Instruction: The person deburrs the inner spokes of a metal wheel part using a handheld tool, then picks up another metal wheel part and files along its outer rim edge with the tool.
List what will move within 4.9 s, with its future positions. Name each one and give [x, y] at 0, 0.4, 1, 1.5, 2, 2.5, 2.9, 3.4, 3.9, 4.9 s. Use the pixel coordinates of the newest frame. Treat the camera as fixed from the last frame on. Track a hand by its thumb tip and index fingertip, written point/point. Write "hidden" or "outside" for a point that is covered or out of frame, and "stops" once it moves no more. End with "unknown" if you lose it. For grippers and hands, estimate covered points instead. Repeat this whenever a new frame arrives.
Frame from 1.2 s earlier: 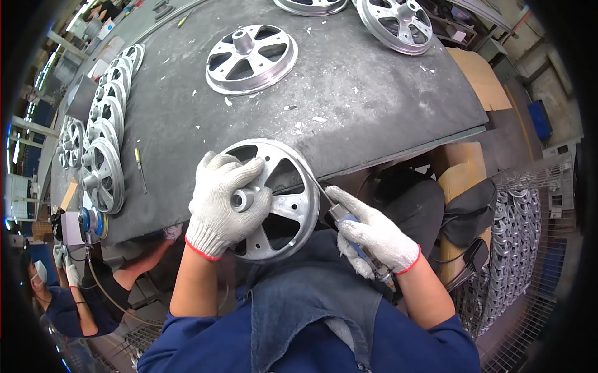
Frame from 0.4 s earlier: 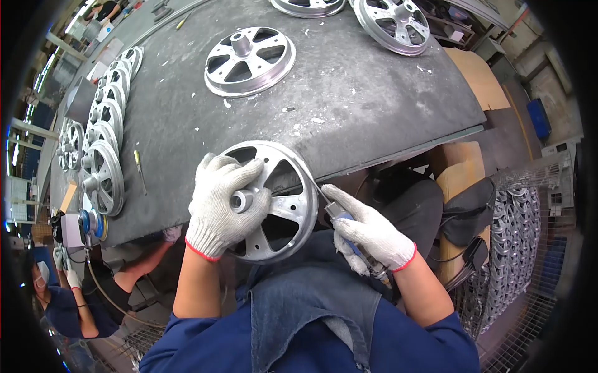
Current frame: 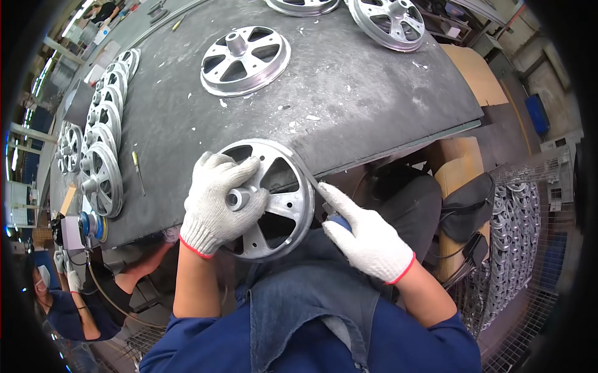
blue-handled pneumatic file: [340, 222] [341, 222] [343, 228] [344, 228] [344, 214] [342, 220] [345, 205] [342, 219] [343, 218] [340, 229]
left hand: [256, 197]/[255, 165] [256, 199]/[257, 163] [259, 201]/[252, 165] [258, 204]/[252, 161] [258, 202]/[254, 161] [255, 202]/[253, 162] [255, 198]/[246, 165] stops
right hand: [326, 230]/[323, 187] [325, 234]/[330, 186] [332, 240]/[326, 196] [334, 237]/[325, 195] [320, 229]/[325, 175] [336, 227]/[320, 189] [324, 225]/[331, 168] [328, 229]/[326, 183] [330, 227]/[324, 184] [331, 238]/[323, 197]

